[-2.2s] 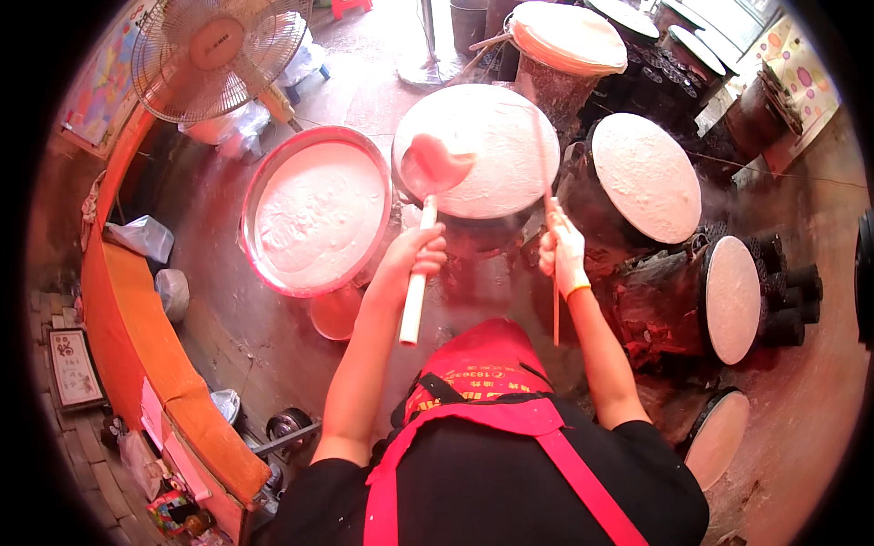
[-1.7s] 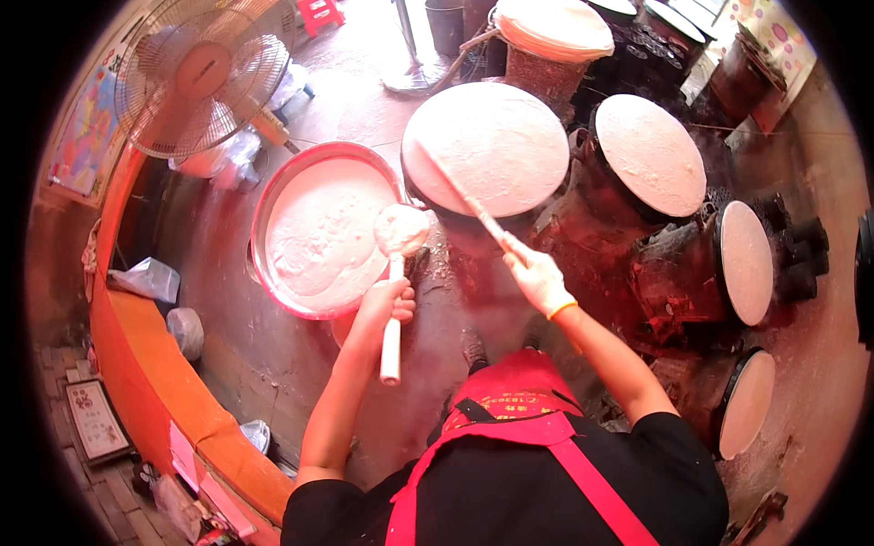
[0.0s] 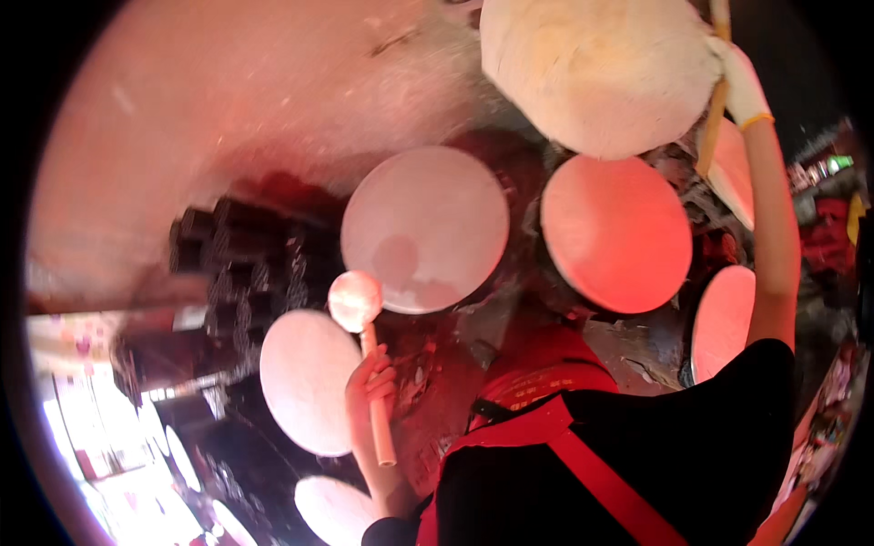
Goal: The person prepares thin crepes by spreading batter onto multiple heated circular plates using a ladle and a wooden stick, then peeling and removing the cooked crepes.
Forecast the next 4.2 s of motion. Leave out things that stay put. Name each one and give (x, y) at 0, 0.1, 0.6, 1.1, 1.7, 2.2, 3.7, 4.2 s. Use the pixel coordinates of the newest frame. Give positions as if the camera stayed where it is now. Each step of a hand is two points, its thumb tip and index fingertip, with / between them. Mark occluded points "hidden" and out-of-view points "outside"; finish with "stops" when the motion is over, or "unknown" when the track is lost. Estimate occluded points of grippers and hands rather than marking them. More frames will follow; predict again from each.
metal ladle with wooden handle: (367, 341) (374, 323) (393, 302) (407, 315) (419, 239) (416, 197) (375, 375) (395, 386)
long flat wooden stick: (716, 96) (788, 127) (761, 236) (759, 234) (506, 196) (488, 236) (467, 254) (445, 249)
thin round crepe: (598, 66) (689, 65) (724, 171) (735, 169) stops
left hand: (368, 355)/(382, 347) (372, 339)/(376, 331) (378, 315)/(400, 293) (411, 335)/(407, 323) (421, 259)/(407, 244) (421, 205)/(416, 205) (374, 382)/(403, 375) (403, 386)/(421, 380)
right hand: (701, 32)/(692, 25) (786, 80)/(779, 75) (757, 220)/(754, 224) (752, 224)/(747, 221) (575, 233)/(552, 214) (499, 271)/(499, 243) (474, 258)/(462, 244) (488, 247)/(470, 241)

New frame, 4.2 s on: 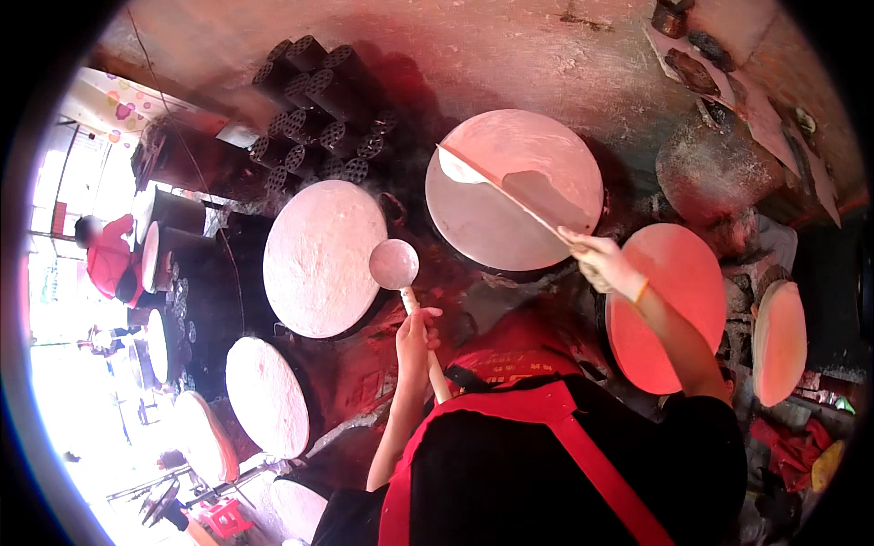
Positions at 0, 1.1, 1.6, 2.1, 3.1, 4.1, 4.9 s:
metal ladle with wooden handle: (411, 303) (433, 334) (375, 351) (333, 375) (427, 353) (428, 328) (480, 243)
long flat wooden stick: (539, 218) (586, 232) (513, 288) (456, 284) (556, 282) (551, 273) (517, 294)
left hand: (418, 307)/(438, 313) (439, 342)/(455, 345) (373, 361)/(394, 371) (343, 389)/(355, 392) (421, 364)/(448, 370) (438, 350)/(441, 348) (488, 254)/(486, 249)
right hand: (576, 245)/(564, 228) (591, 257)/(583, 239) (509, 320)/(503, 302) (459, 288)/(466, 272) (565, 298)/(561, 279) (549, 285)/(556, 268) (520, 316)/(525, 299)

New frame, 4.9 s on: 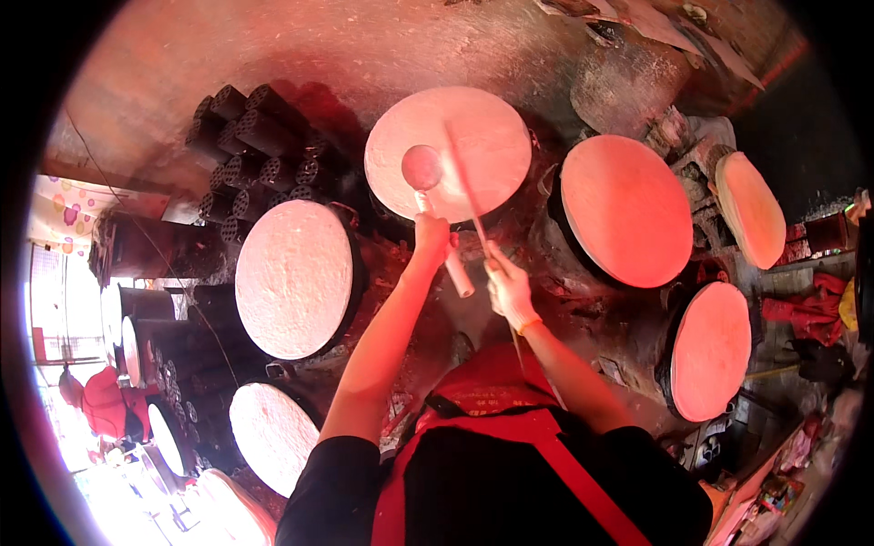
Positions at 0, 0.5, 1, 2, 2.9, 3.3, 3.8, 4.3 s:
metal ladle with wooden handle: (433, 212) (378, 256) (425, 329) (648, 345) (659, 207) (656, 239) (550, 482) outside
long flat wooden stick: (483, 243) (451, 256) (519, 266) (753, 326) (741, 213) (726, 210) (540, 414) (507, 536)
thin round crepe: (710, 351) (710, 351) (710, 351) (696, 343) (758, 210) (752, 212) (741, 200) (741, 200)
left hand: (443, 219)/(441, 216) (389, 265)/(389, 270) (431, 339)/(429, 339) (642, 357)/(646, 355) (662, 221)/(658, 223) (658, 256)/(655, 255) (553, 493)/(562, 483) outside
right hand: (495, 262)/(493, 246) (480, 281)/(477, 261) (536, 325)/(542, 304) (750, 348)/(746, 350) (763, 232)/(763, 227) (735, 230)/(737, 226) (590, 423)/(588, 420) (531, 522)/(515, 523)

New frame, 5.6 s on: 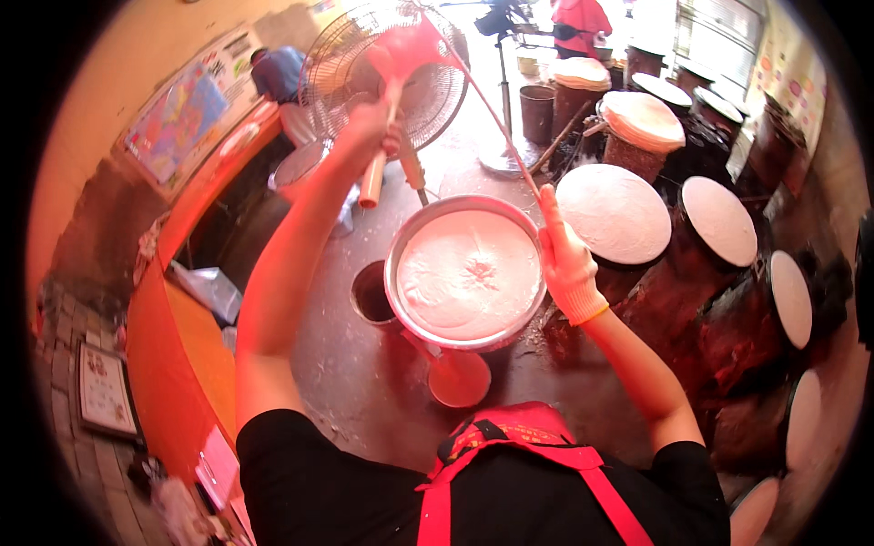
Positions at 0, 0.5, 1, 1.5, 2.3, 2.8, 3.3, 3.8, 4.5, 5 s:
metal ladle with wooden handle: (391, 102) (513, 306) outside outside (669, 512) (650, 453) (627, 460) (611, 460) (580, 462) (626, 464)
long flat wooden stick: (512, 150) (580, 368) outside outside outside outside outside outside outside outside
left hand: (391, 96)/(402, 121) (504, 314)/(499, 324) outside outside (633, 520)/(633, 512) (619, 465)/(613, 459) (599, 475)/(594, 471) (592, 478)/(581, 472) (550, 483)/(558, 473) (598, 471)/(600, 466)
right hand: (543, 244)/(543, 199) (549, 443)/(575, 427) outside outside outside outside outside outside outside outside

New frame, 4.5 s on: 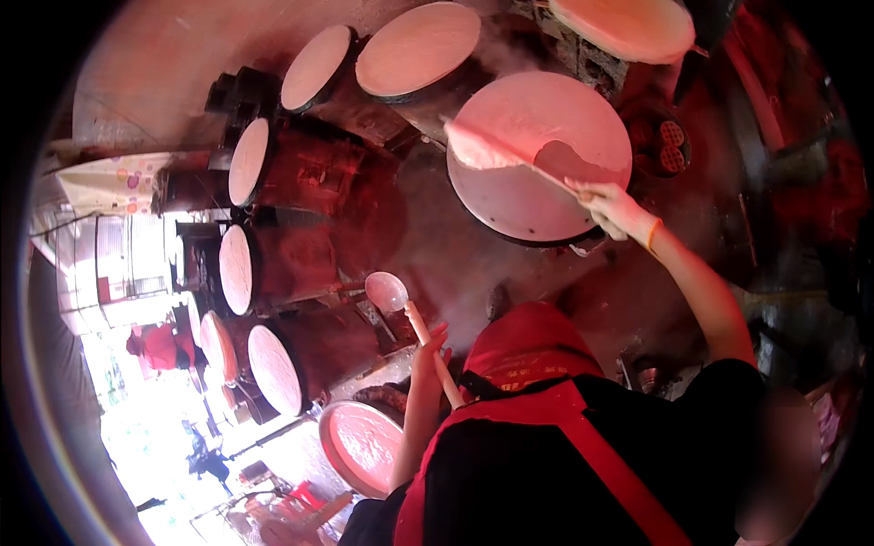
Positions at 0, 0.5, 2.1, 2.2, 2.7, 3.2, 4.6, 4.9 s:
metal ladle with wooden handle: (414, 321) (404, 268) (411, 300) (420, 302) (434, 292) (431, 278) (403, 241) (366, 267)
long flat wooden stick: (546, 175) (554, 255) (545, 248) (519, 253) (566, 202) (586, 239) (521, 251) (539, 266)
left hand: (443, 336)/(442, 324) (419, 292)/(423, 285) (428, 330)/(436, 316) (436, 329)/(443, 317) (445, 320)/(453, 316) (437, 305)/(443, 302) (408, 245)/(413, 249) (371, 274)/(369, 278)
right hand: (589, 200)/(575, 186) (590, 314)/(585, 294) (549, 264)/(542, 255) (539, 273)/(533, 261) (582, 218)/(574, 209) (578, 248)/(582, 231) (529, 275)/(541, 256) (529, 292)/(541, 274)

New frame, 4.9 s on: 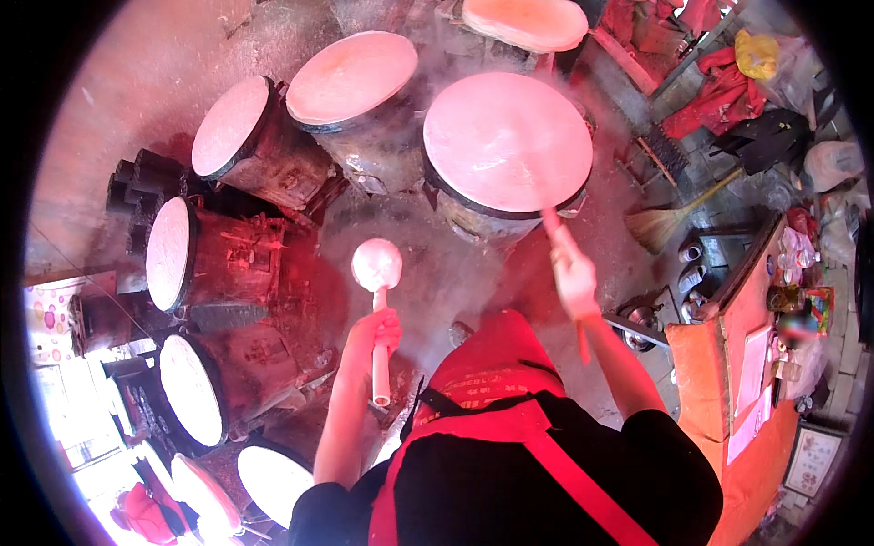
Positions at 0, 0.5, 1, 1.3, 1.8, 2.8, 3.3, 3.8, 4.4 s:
metal ladle with wooden handle: (380, 303) (303, 276) (249, 214) (238, 161) (256, 97) (363, 63) (309, 39) (246, 148) (257, 174)
long flat wooden stick: (553, 232) (368, 148) (295, 141) outside (567, 26) (432, 71) (379, 89) (354, 98) (360, 91)
thin round crepe: (351, 78) (351, 78) (344, 79) (355, 48) outside (509, 11) stops
left hand: (390, 309)/(388, 315) (308, 283)/(313, 280) (251, 221)/(260, 215) (240, 166)/(247, 164) (247, 108)/(256, 102) (355, 75)/(355, 75) (305, 60)/(305, 60) (256, 151)/(254, 160) (271, 173)/(266, 183)
right hand: (554, 259)/(556, 239) (407, 170)/(416, 167) (323, 124)/(329, 117) (355, 12)/(360, 14) outside (436, 88)/(435, 85) (375, 102)/(385, 90) (353, 95)/(364, 88) (362, 94)/(362, 87)

